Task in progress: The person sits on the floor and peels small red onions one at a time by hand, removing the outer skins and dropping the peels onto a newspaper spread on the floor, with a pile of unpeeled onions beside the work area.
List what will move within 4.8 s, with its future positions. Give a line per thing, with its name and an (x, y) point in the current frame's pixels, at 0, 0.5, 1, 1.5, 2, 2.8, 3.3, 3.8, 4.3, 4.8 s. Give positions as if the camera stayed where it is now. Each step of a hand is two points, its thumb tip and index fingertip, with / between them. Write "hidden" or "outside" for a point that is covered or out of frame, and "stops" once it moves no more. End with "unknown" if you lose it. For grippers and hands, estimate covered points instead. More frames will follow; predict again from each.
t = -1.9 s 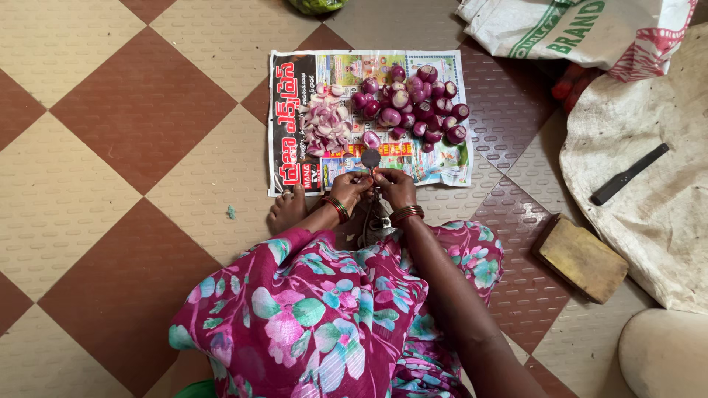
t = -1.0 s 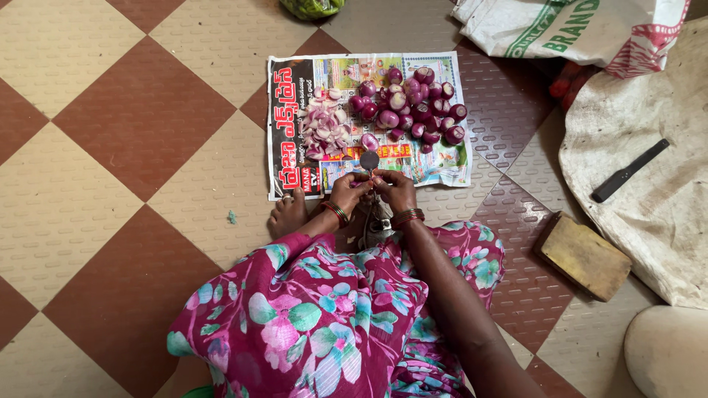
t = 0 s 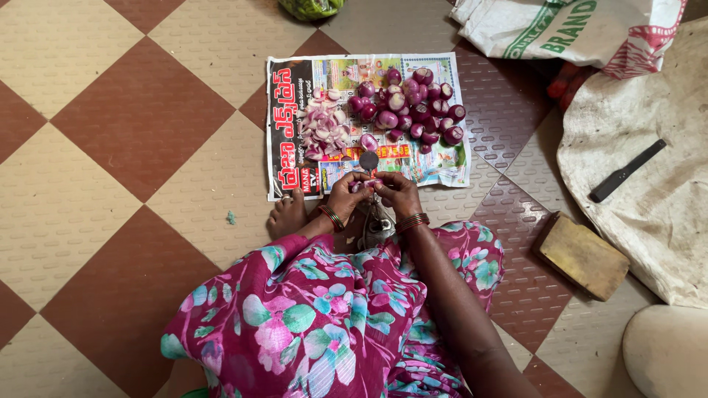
right hand: (373, 181)/(374, 171) (369, 168)/(369, 169) (375, 184)/(375, 175) (371, 174)/(371, 173) (371, 172)/(370, 176) (372, 171)/(371, 175) (375, 179)/(375, 177) (373, 180)/(374, 173) (369, 171)/(366, 174) (373, 181)/(373, 179)

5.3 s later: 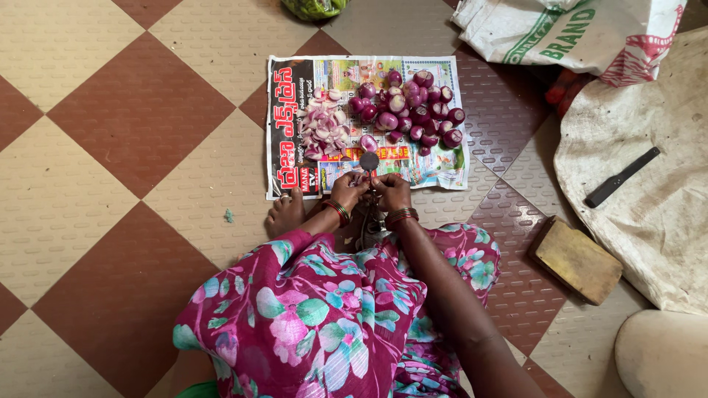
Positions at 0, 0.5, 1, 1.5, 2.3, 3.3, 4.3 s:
red onion half: hidden hidden (389, 190) (388, 179) (376, 186) (370, 187) (375, 183)
left hand: (377, 170)/(373, 167) (363, 165)/(366, 163) (334, 98)/(332, 96) (344, 132)/(338, 119) (378, 187)/(376, 178) (377, 174)/(378, 173) (380, 177)/(378, 171)
right hand: (368, 173)/(368, 174) (364, 178)/(366, 173) (390, 163)/(380, 164) (386, 184)/(386, 164) (371, 195)/(374, 176) (369, 173)/(369, 175) (372, 174)/(369, 168)

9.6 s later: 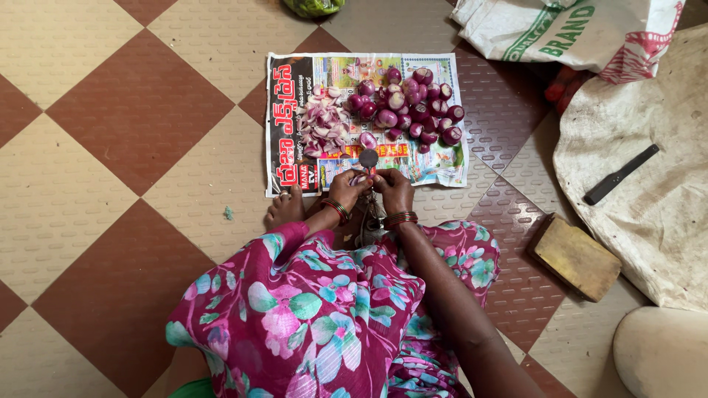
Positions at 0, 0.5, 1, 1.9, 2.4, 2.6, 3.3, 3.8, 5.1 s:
left hand: (381, 171)/(377, 167) (379, 182)/(377, 173) (380, 178)/(378, 169) (379, 184)/(374, 170) (379, 179)/(375, 167) (380, 174)/(376, 164) (375, 183)/(372, 170) (376, 173)/(375, 167) (364, 163)/(367, 171)
right hand: (373, 172)/(374, 168) (376, 181)/(375, 172) (372, 177)/(373, 171) (372, 182)/(372, 173) (370, 178)/(370, 171) (371, 171)/(370, 168) (369, 185)/(370, 175) (370, 176)/(370, 172) (361, 185)/(365, 181)

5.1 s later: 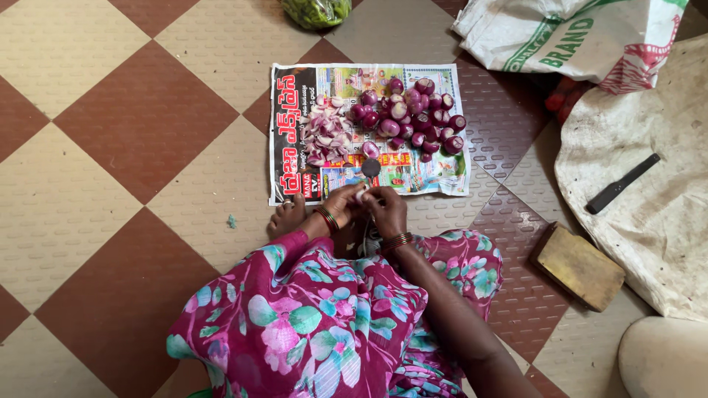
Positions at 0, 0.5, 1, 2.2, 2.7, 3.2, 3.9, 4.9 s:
small peeled red onion: (370, 149) (370, 149) (370, 149) (371, 151) (358, 189) (383, 195) (380, 190) (375, 188)
left hand: (367, 172)/(370, 180) (334, 102)/(321, 99) (333, 117)/(335, 114) (378, 156)/(385, 141) (355, 188)/(359, 180) (384, 201)/(385, 185) (380, 199)/(379, 183) (390, 182)/(378, 183)
right hand: (364, 193)/(368, 189) (385, 166)/(386, 169) (386, 165)/(386, 169) (385, 166)/(386, 169) (388, 179)/(387, 175) (383, 199)/(383, 182) (374, 198)/(378, 173) (378, 170)/(371, 179)

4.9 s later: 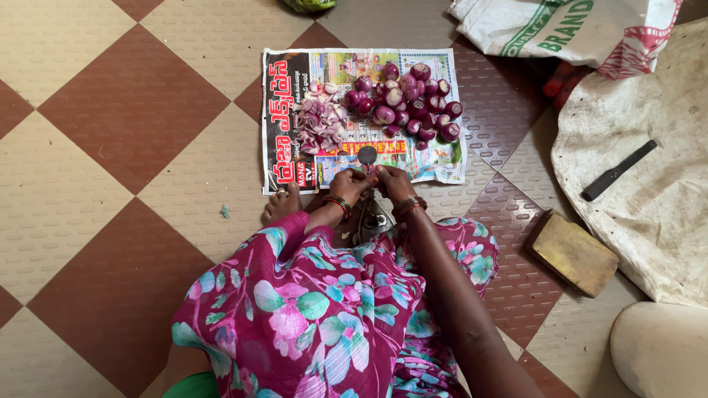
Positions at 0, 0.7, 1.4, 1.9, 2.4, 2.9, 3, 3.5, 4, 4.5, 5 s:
small peeled red onion: (371, 177) (391, 161) (375, 184) (376, 182) (380, 180) (378, 180) (379, 179) (376, 182) (374, 187) (378, 181) (378, 180)
left hand: (385, 170)/(373, 172) (381, 189)/(373, 185) (376, 192)/(370, 171) (370, 187)/(370, 179) (361, 174)/(360, 173) (371, 187)/(366, 176) (369, 186)/(367, 176) (366, 185)/(366, 180) (358, 184)/(354, 180) (370, 191)/(365, 177) (368, 190)/(364, 179)
right hand: (373, 158)/(366, 168) (390, 149)/(405, 136) (379, 190)/(381, 169) (377, 188)/(376, 171) (389, 178)/(383, 168) (383, 179)/(380, 171) (385, 179)/(380, 171) (384, 178)/(379, 172) (383, 182)/(375, 174) (389, 177)/(379, 171) (390, 177)/(379, 169)

